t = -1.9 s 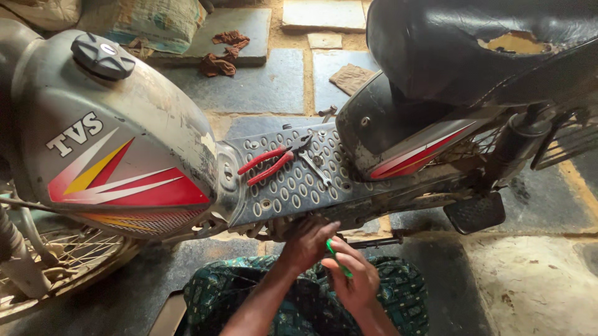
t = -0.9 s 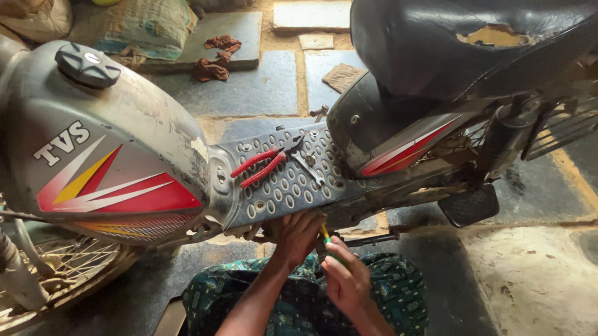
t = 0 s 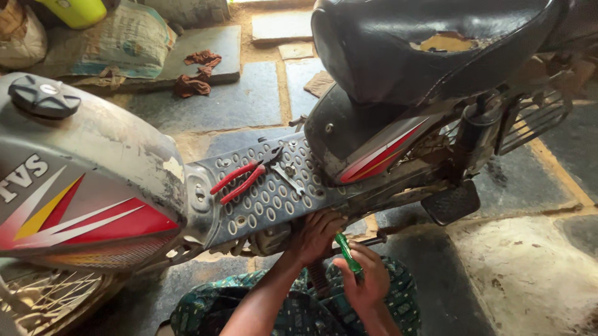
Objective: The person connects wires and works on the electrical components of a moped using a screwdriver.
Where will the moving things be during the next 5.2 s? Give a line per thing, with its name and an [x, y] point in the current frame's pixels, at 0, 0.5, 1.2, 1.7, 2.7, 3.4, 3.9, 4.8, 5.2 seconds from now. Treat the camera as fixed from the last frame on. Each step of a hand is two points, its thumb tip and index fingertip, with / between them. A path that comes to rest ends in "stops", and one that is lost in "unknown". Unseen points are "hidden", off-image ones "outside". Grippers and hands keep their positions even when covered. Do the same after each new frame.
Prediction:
green-handled screwdriver: [343, 245] [356, 237] [351, 244] [352, 239] [350, 239] [344, 239] [342, 241] [346, 244] [347, 244]
left hand: [336, 233]/[344, 218] [339, 230]/[351, 216] [334, 233]/[348, 212] [335, 238]/[349, 214] [333, 231]/[335, 225] [334, 235]/[339, 226] [332, 237]/[339, 222] [331, 249]/[342, 225] [333, 245]/[338, 232]
right hand: [336, 261]/[353, 252] [359, 250]/[369, 238] [355, 263]/[366, 251] [358, 253]/[365, 238] [358, 262]/[367, 243] [348, 262]/[353, 248] [343, 261]/[351, 253] [350, 264]/[360, 247] [350, 261]/[359, 245]

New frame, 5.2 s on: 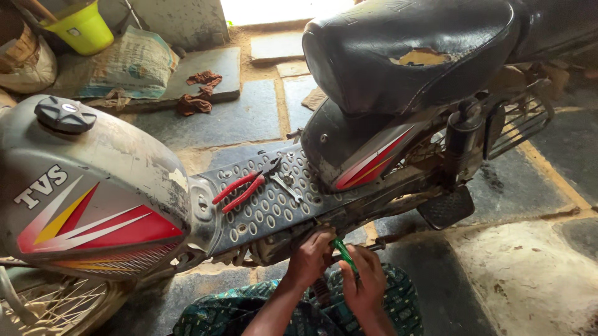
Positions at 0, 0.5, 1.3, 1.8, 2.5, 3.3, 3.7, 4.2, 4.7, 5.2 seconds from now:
green-handled screwdriver: [340, 247] [336, 245] [331, 254] [330, 249] [321, 247] [321, 250] [320, 253] [318, 249] [322, 251] [324, 251]
left hand: [327, 249]/[331, 235] [324, 247]/[332, 234] [319, 256]/[331, 234] [321, 253]/[326, 236] [320, 252]/[322, 231] [315, 248]/[319, 230] [315, 246]/[317, 230] [316, 247]/[319, 228] [318, 251]/[324, 231] [319, 252]/[325, 231]
right hand: [343, 264]/[351, 247] [347, 265]/[349, 251] [336, 276]/[340, 263] [336, 268]/[340, 249] [326, 263]/[328, 252] [328, 267]/[322, 257] [321, 268]/[318, 257] [322, 264]/[317, 254] [331, 269]/[325, 260] [329, 273]/[324, 262]

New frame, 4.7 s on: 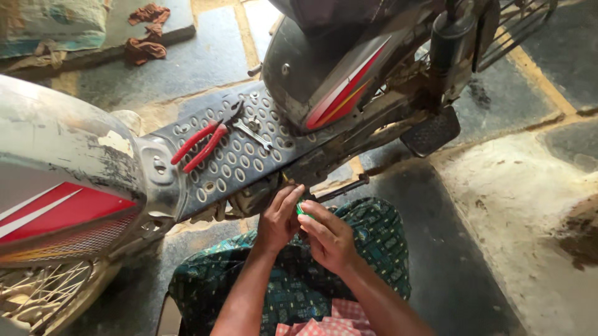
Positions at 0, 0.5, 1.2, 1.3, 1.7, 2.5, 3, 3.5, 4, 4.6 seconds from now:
right hand: [310, 224]/[301, 216] [308, 228]/[301, 218] [296, 224]/[310, 208] [296, 228]/[310, 211] [297, 229]/[309, 212] [296, 226]/[303, 211] [299, 226]/[306, 213] [303, 222]/[311, 207] [296, 223]/[305, 207] [289, 233]/[308, 214]

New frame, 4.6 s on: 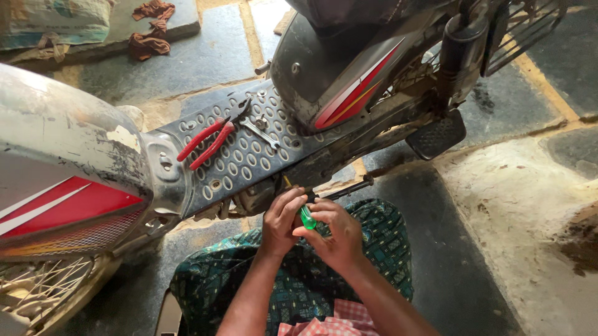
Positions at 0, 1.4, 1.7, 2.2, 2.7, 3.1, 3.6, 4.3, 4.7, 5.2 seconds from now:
green-handled screwdriver: [305, 212] [300, 201] [303, 202] [309, 208] [306, 205] [304, 209] [308, 204] [304, 193] stops
left hand: [306, 211]/[303, 195] [296, 213]/[288, 209] [293, 211]/[295, 208] [311, 209]/[310, 189] [306, 208]/[304, 190] [305, 208]/[308, 189] [303, 205]/[308, 187] [293, 194]/[298, 177] stops
right hand: [295, 232]/[314, 213] [300, 220]/[315, 208] [301, 220]/[314, 207] [295, 223]/[315, 204] [302, 222]/[318, 205] [297, 226]/[313, 208] [297, 223]/[320, 207] [293, 207]/[315, 188] stops

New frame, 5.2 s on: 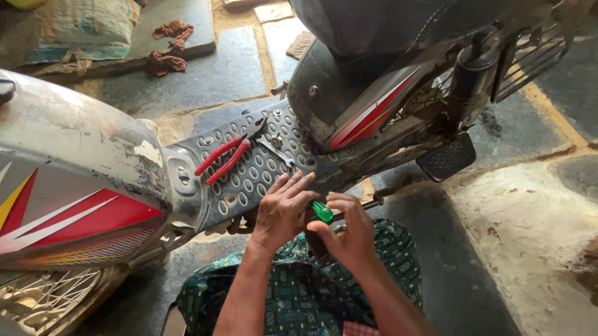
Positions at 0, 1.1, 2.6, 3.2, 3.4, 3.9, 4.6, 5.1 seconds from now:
green-handled screwdriver: [319, 208] [314, 207] [318, 213] [311, 202] [315, 209] [309, 204] [309, 218] [301, 215]
left hand: [312, 207]/[314, 191] [311, 212]/[316, 194] [310, 212]/[312, 197] [310, 211]/[310, 190] [311, 209]/[312, 194] [309, 215]/[311, 187] [302, 219]/[305, 197] [298, 220]/[299, 195]
right hand: [312, 222]/[330, 203] [321, 230]/[317, 212] [309, 225]/[324, 210] [321, 221]/[321, 204] [309, 229]/[327, 203] [324, 224]/[316, 210] [329, 230]/[322, 215] [297, 226]/[306, 209]

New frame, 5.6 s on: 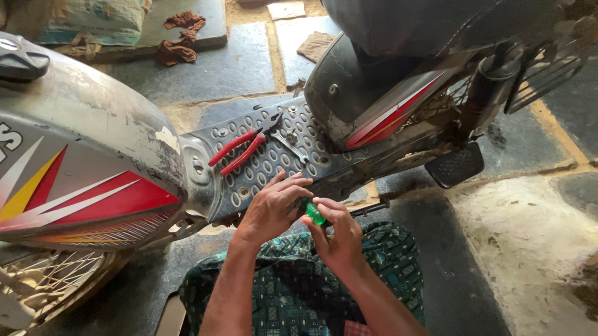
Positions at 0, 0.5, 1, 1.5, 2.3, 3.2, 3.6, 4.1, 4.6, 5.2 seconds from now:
green-handled screwdriver: [312, 211] [304, 200] [308, 209] [309, 209] [305, 209] [306, 213] [306, 214] [300, 214] [305, 206] [309, 206]
right hand: [304, 220]/[321, 208] [306, 217]/[306, 200] [295, 219]/[315, 202] [296, 222]/[315, 201] [295, 225]/[311, 199] [303, 225]/[298, 209] [298, 223]/[305, 203] [306, 218]/[299, 203] [305, 217]/[307, 201] [302, 218]/[315, 203]

